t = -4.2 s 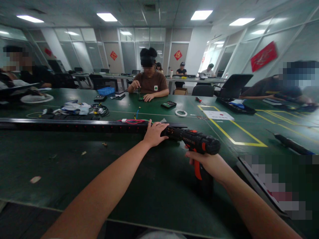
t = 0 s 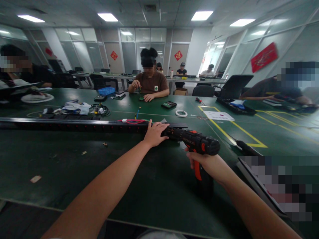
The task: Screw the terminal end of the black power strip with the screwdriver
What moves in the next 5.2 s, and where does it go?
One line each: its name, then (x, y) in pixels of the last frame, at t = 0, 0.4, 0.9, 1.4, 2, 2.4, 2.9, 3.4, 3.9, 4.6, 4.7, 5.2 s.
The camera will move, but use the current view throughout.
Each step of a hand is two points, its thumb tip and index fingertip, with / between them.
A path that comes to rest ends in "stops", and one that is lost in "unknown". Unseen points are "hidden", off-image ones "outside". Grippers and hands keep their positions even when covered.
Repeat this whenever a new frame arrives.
right hand: (186, 154)/(185, 151) (186, 153)/(188, 154) (187, 154)/(188, 156) (187, 154)/(188, 158) (187, 154)/(189, 159) (187, 154)/(189, 158) (187, 154)/(189, 158) (188, 155)/(189, 159) (187, 155)/(188, 156) stops

